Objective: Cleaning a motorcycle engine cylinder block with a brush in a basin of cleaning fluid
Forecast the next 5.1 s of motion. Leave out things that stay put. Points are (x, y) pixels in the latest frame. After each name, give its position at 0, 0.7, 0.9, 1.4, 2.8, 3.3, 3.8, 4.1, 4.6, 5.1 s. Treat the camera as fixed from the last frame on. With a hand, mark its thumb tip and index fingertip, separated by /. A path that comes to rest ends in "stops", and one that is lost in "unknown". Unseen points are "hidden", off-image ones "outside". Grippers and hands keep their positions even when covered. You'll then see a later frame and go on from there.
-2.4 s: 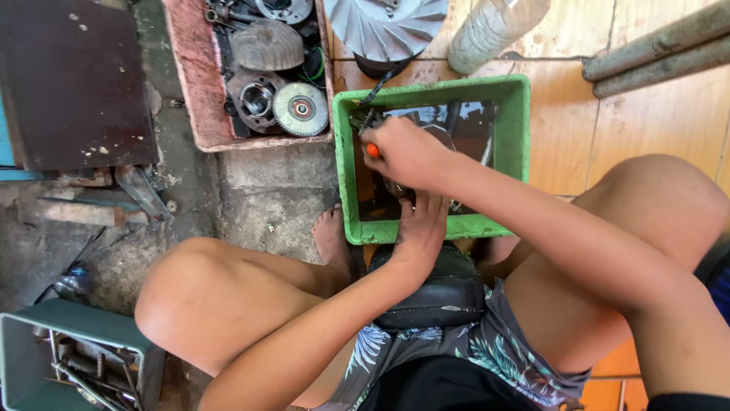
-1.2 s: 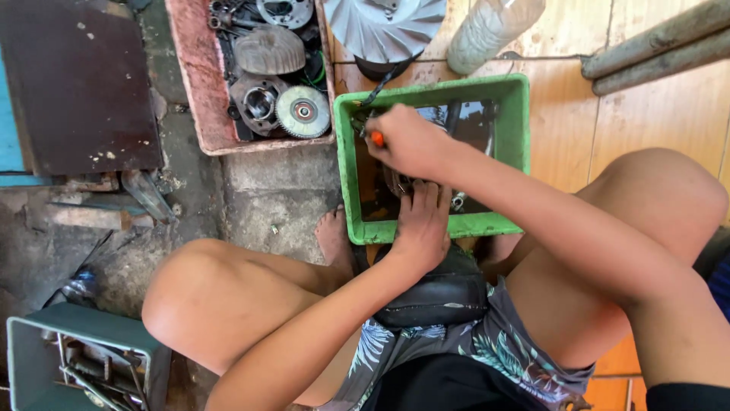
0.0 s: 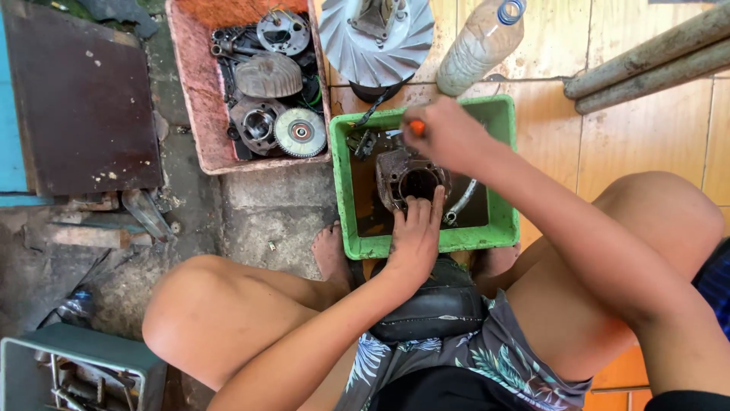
orange-handled paintbrush: (415, 132) (414, 143) (421, 132) (414, 133) (379, 216) (379, 216) (381, 152) (388, 152) (364, 168) (410, 134)
metal engine cylinder block: (413, 180) (414, 182) (412, 178) (414, 178) (414, 179) (424, 174) (429, 172) (430, 174) (416, 174) (410, 182)
left hand: (430, 229)/(439, 190) (432, 238)/(438, 191) (434, 244)/(437, 191) (434, 243)/(438, 191) (430, 251)/(442, 214) (421, 251)/(434, 221) (404, 252)/(416, 228) (411, 243)/(420, 222) (425, 238)/(434, 224) (413, 252)/(425, 221)
right hand: (404, 140)/(406, 142) (411, 151)/(409, 150) (418, 137)/(412, 132) (424, 141)/(417, 125) (374, 155)/(390, 147) (367, 167)/(379, 153) (374, 163)/(381, 156) (378, 174)/(386, 172) (354, 190)/(360, 195) (426, 149)/(425, 138)

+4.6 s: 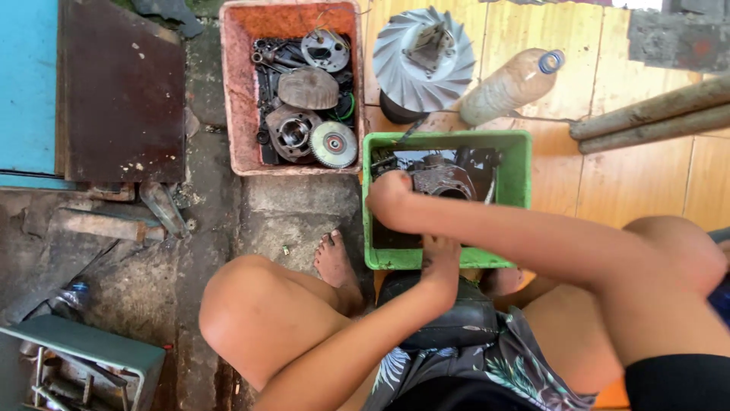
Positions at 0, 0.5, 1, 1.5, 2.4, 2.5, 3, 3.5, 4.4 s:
orange-handled paintbrush: (403, 182) (486, 156) (476, 161) (483, 149) (470, 151) (490, 132) (476, 153) (493, 162) (518, 166)
left hand: (449, 253)/(456, 240) (437, 265)/(450, 236) (444, 266)/(449, 236) (448, 270)/(448, 236) (437, 264)/(447, 237) (436, 265)/(447, 237) (438, 264)/(447, 239) (440, 262)/(447, 237) (442, 272)/(446, 236)
right hand: (384, 202)/(388, 207) (480, 170)/(479, 160) (467, 165)/(464, 166) (451, 164)/(449, 159) (443, 166)/(439, 166) (464, 143)/(463, 138) (453, 171)/(447, 169) (470, 180)/(467, 183) (483, 176)/(484, 174)

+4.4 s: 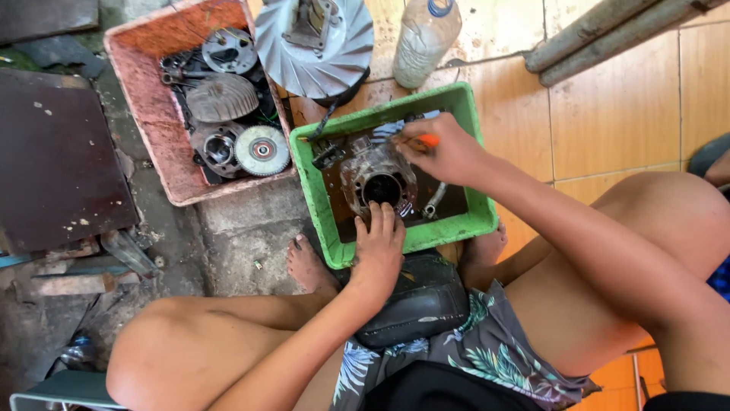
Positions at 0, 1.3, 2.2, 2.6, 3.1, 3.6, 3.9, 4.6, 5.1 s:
orange-handled paintbrush: (413, 142) (438, 154) (418, 239) (387, 251) (367, 231) (388, 243) (400, 248) (411, 243) (423, 249)
left hand: (401, 259)/(396, 221) (381, 223)/(389, 207) (373, 210)/(386, 211) (363, 186)/(385, 180) (346, 171)/(362, 163) (357, 175)/(363, 163) (369, 187)/(370, 170) (367, 193)/(371, 177) (366, 194)/(370, 173)
right hand: (400, 154)/(400, 151) (421, 166)/(415, 167) (424, 236)/(408, 234) (389, 247)/(374, 244) (365, 237)/(366, 234) (403, 242)/(385, 237) (409, 243)/(396, 241) (417, 239)/(405, 240) (425, 257)/(422, 257)

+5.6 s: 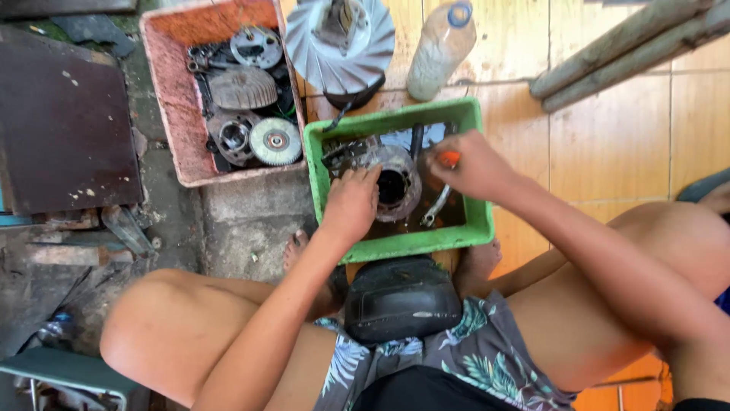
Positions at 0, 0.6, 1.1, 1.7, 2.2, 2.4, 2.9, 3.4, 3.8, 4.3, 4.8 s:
orange-handled paintbrush: (444, 160) (414, 153) (419, 135) (362, 160) (362, 167) (368, 152) (359, 165) (343, 187) (336, 188) stops
left hand: (375, 189)/(378, 168) (408, 225)/(400, 196) (409, 235)/(401, 191) (407, 236)/(401, 193) (406, 239)/(403, 188) (409, 238)/(402, 191) (399, 215)/(398, 185) (410, 237)/(414, 203) (405, 221)/(411, 203) (403, 245)/(411, 208) (397, 224)/(408, 206)
right hand: (429, 170)/(432, 167) (416, 165)/(429, 163) (414, 143)/(435, 151) (355, 167)/(365, 166) (357, 173)/(358, 165) (368, 148)/(372, 138) (344, 177)/(356, 176) (336, 194)/(343, 185) (331, 195)/(338, 184) (332, 186)/(340, 175) (327, 188)/(342, 184)

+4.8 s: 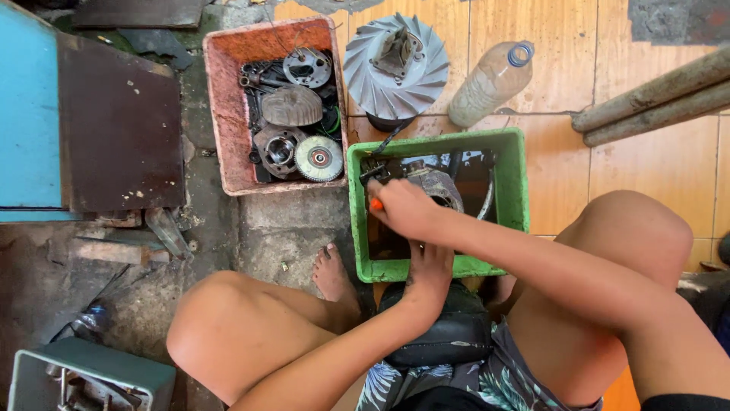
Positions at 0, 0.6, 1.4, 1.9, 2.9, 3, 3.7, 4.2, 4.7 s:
orange-handled paintbrush: (380, 209) (381, 209) (382, 218) (380, 200) (382, 217) (380, 194) (414, 158) (431, 157) (424, 172)
left hand: (436, 249)/(450, 232) (435, 275)/(446, 239) (436, 270)/(445, 238) (435, 276)/(447, 236) (430, 279)/(446, 240) (430, 281)/(446, 238) (434, 282)/(444, 241) (440, 278)/(442, 240) (439, 275)/(445, 238)
right hand: (372, 209)/(386, 206) (372, 216)/(375, 209) (379, 226)/(384, 221) (374, 203)/(374, 200) (380, 226)/(384, 218) (375, 198)/(375, 190) (410, 160)/(416, 154) (423, 161)/(427, 160) (418, 175)/(420, 170)

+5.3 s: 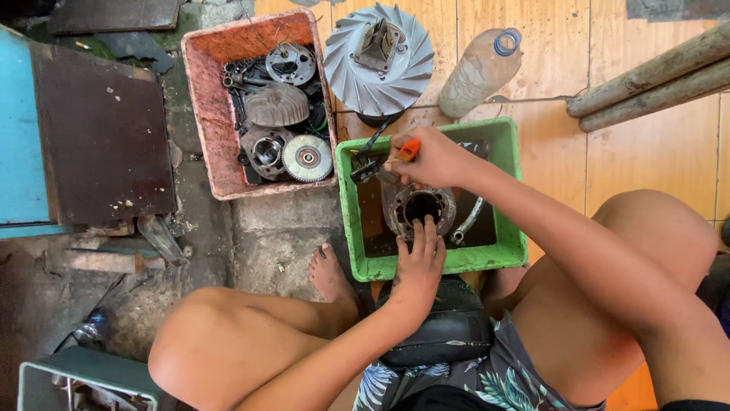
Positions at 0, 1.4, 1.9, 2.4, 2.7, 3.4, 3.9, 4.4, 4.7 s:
orange-handled paintbrush: (401, 158) (389, 201) (377, 188) (372, 206) (377, 214) (424, 174) (399, 183) stops
left hand: (422, 276)/(437, 238) (425, 274)/(438, 239) (426, 272)/(437, 237) (426, 271)/(439, 236) (430, 254)/(439, 232) (457, 268)/(446, 228) (449, 270)/(456, 231) (460, 275)/(454, 235) (472, 282)/(452, 240)
right hand: (389, 168)/(395, 171) (380, 205)/(376, 197) (366, 189)/(374, 186) (366, 217)/(371, 207) (362, 226)/(382, 219) (411, 176)/(421, 173) (387, 188)/(394, 187) (393, 182)/(401, 178) (395, 185)/(395, 183)

